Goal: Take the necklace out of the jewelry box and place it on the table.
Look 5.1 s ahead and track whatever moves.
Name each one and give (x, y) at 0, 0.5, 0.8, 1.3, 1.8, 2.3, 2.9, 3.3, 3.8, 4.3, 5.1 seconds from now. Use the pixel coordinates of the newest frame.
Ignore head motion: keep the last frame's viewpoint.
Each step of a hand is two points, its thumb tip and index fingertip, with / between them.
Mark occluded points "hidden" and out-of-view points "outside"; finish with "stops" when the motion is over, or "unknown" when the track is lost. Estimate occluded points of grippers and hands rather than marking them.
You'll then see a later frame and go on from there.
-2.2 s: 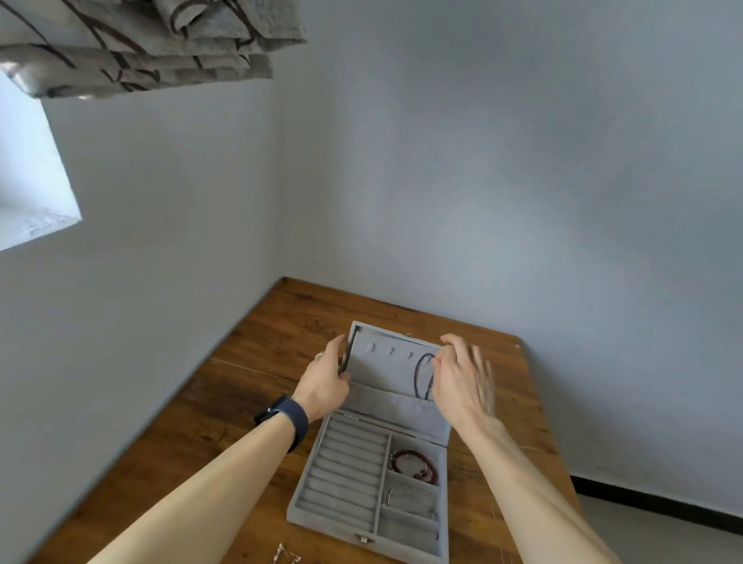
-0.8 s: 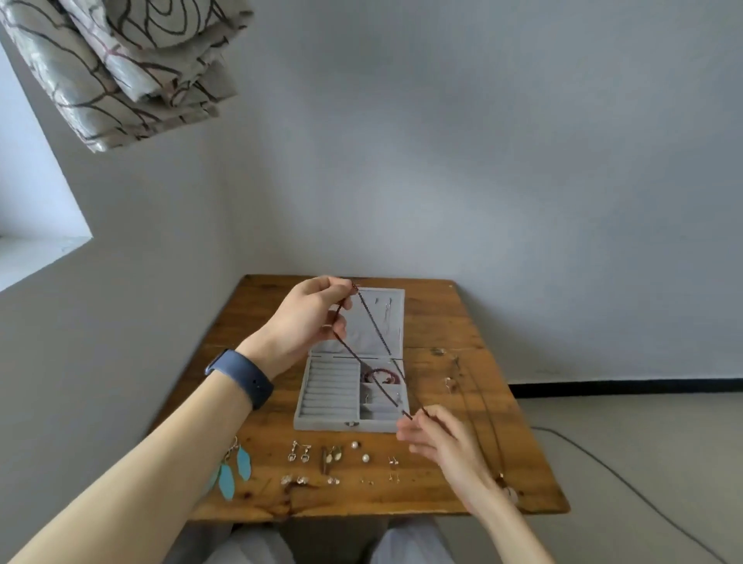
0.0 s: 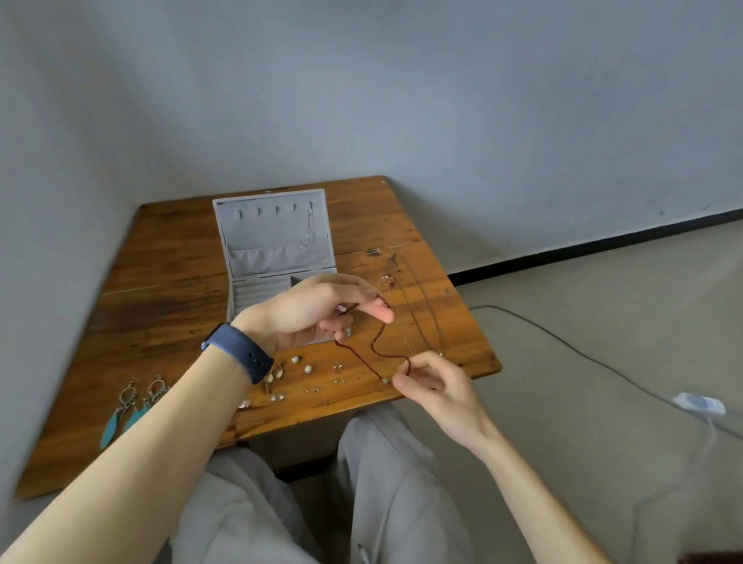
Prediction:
dark red cord necklace: (374, 347) (345, 348) (349, 287) (422, 338) (443, 320) (441, 321) (432, 323) (430, 299) stops
left hand: (375, 297)/(380, 305) (342, 281)/(340, 293) (247, 240)/(246, 256) (358, 316)/(370, 302) (424, 255)/(424, 253) (432, 261)/(433, 264) (417, 263)/(419, 264) (410, 263)/(412, 260) (354, 298)/(354, 269) (265, 265)/(255, 223) (238, 252)/(193, 214)
right hand: (393, 380)/(399, 374) (385, 336)/(379, 344) (439, 309)/(428, 313) (499, 376)/(492, 375) (490, 384)/(492, 379) (469, 368)/(473, 368) (462, 368)/(465, 366) (484, 375)/(482, 359) (400, 308)/(393, 294) (331, 253)/(326, 237) (322, 217)/(314, 212)

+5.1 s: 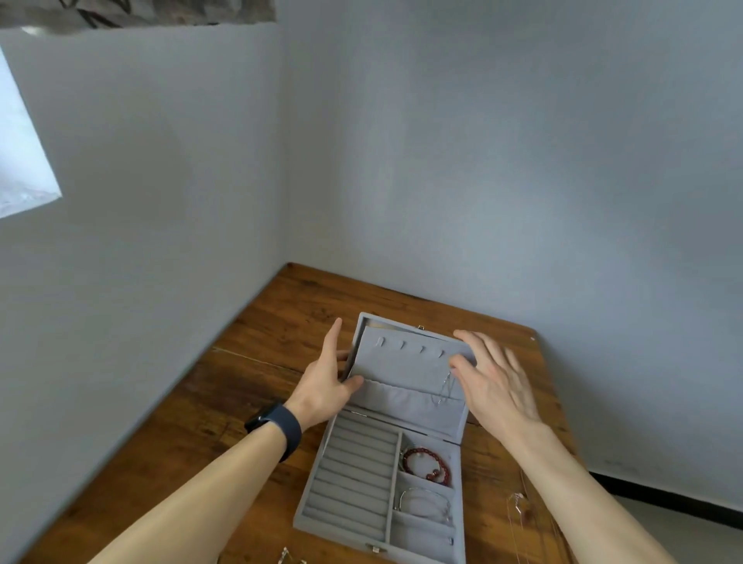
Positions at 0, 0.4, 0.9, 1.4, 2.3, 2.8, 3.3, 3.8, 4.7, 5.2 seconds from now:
thin silver pendant necklace: (447, 381) (477, 330) (522, 369) outside outside outside outside outside outside outside
left hand: (361, 379)/(337, 317) (364, 376)/(343, 311) (531, 371)/(519, 350) outside (436, 542)/(434, 553) (444, 549)/(476, 558) outside/(493, 556) outside/(481, 540) outside outside/(485, 558)
right hand: (469, 378)/(463, 371) (497, 321)/(495, 323) (534, 356)/(531, 356) outside outside outside outside outside outside outside

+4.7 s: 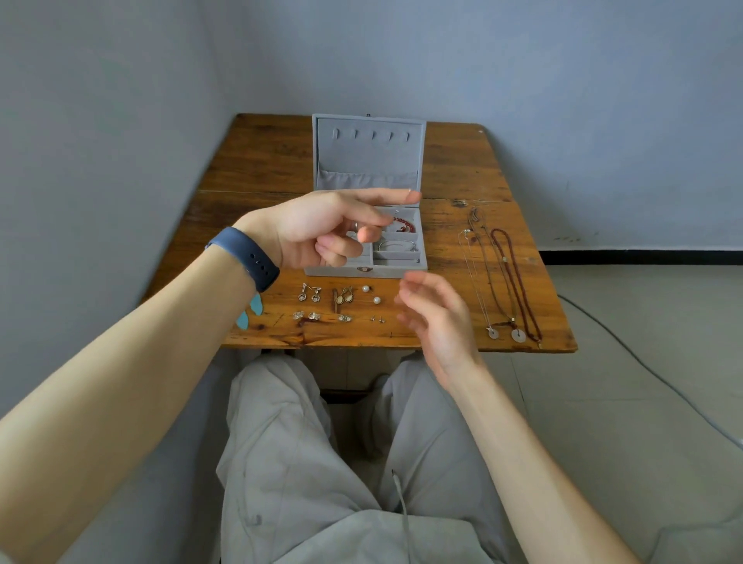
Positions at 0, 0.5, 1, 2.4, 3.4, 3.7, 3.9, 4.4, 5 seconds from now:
thin silver pendant necklace: (406, 256) (387, 239) (415, 245) (591, 279) (545, 302) stops
left hand: (387, 225)/(417, 202) (376, 209)/(411, 185) (391, 208)/(416, 193) (591, 234)/(613, 238) (536, 250)/(537, 252) (537, 248)/(537, 249) (538, 247)/(536, 249) (539, 243)/(539, 243) (436, 269)/(442, 241)
right hand: (399, 290)/(400, 274) (379, 266)/(365, 282) (421, 290)/(410, 263) (578, 328)/(570, 324) (556, 340)/(569, 351) (557, 338)/(569, 351) (560, 337)/(569, 350) (560, 350)/(577, 348) (506, 293)/(502, 273)

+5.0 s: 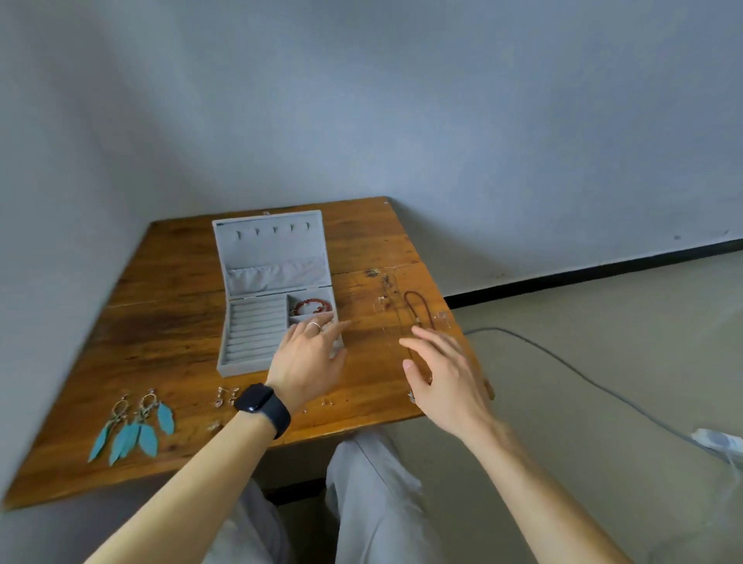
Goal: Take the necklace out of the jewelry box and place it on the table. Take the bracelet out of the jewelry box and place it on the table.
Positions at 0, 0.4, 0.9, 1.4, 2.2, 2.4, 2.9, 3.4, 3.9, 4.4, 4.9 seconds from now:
red beaded bracelet: (310, 307) (310, 307) (297, 307) (306, 300) (364, 314) (345, 312) (353, 317) (347, 313) stops
silver bracelet with red end beads: hidden hidden hidden hidden (299, 303) (299, 303) (299, 303) (299, 303) (291, 300) (290, 289) (315, 339)
left hand: (344, 347)/(347, 318) (268, 354)/(268, 322) (245, 339)/(239, 314) (245, 341)/(239, 316) (285, 297)/(285, 296) (276, 299)/(280, 296) (273, 301)/(274, 301) (274, 296)/(275, 298) (262, 293)/(267, 298) (297, 279)/(299, 285) (322, 322)/(324, 327)
right hand: (409, 360)/(404, 340) (335, 353)/(329, 333) (294, 303)/(300, 304) (303, 291)/(307, 302) (369, 303)/(361, 296) (360, 300)/(351, 294) (361, 301)/(362, 295) (356, 296)/(359, 292) (311, 324)/(311, 309) (299, 294)/(309, 266) (341, 340)/(333, 337)

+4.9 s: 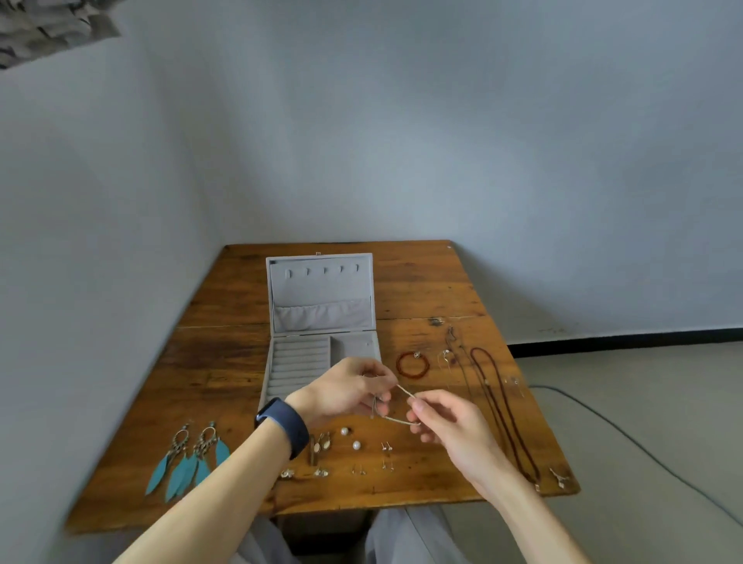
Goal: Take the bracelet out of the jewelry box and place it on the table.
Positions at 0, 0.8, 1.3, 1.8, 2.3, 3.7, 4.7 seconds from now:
silver bracelet with red end beads: (395, 405) (413, 395) (412, 396) (408, 397) stops
silver bangle bracelet: (361, 372) (361, 372) (361, 372) hidden hidden (353, 340) (428, 428)
left hand: (396, 380)/(396, 385) (393, 383)/(392, 384) (326, 368)/(321, 339) (308, 378)/(303, 348) (308, 379)/(301, 349) (308, 381)/(303, 352) (403, 409)/(402, 412)
right hand: (415, 404)/(407, 399) (428, 388)/(429, 384) (429, 389)/(433, 383) (354, 369)/(353, 367) (338, 368)/(348, 372) (363, 323)/(351, 320) (449, 413)/(442, 406)

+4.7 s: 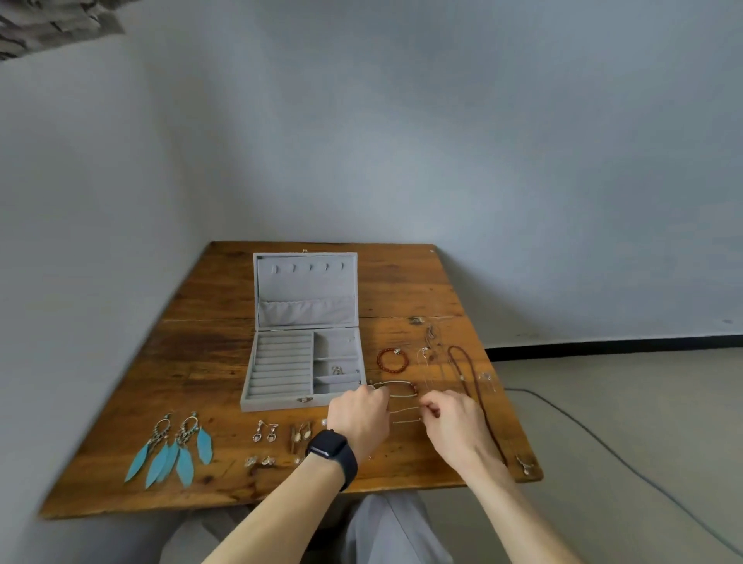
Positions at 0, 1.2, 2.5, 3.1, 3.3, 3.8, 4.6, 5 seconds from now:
thin silver chain bracelet: (338, 371) (338, 371) (344, 342) (357, 397) (353, 408) (362, 417) (341, 418) (341, 409)
left hand: (382, 400)/(381, 403) (295, 363)/(288, 334) (300, 351)/(300, 328) (344, 382)/(343, 380) (340, 377)/(341, 374) (353, 408)/(361, 406) (340, 394)/(342, 409) (318, 387)/(318, 403)
right hand: (425, 404)/(418, 397) (383, 380)/(382, 370) (347, 321)/(344, 325) (357, 381)/(354, 383) (356, 396)/(347, 388) (365, 402)/(365, 398) (334, 412)/(335, 418) (365, 406)/(358, 417)

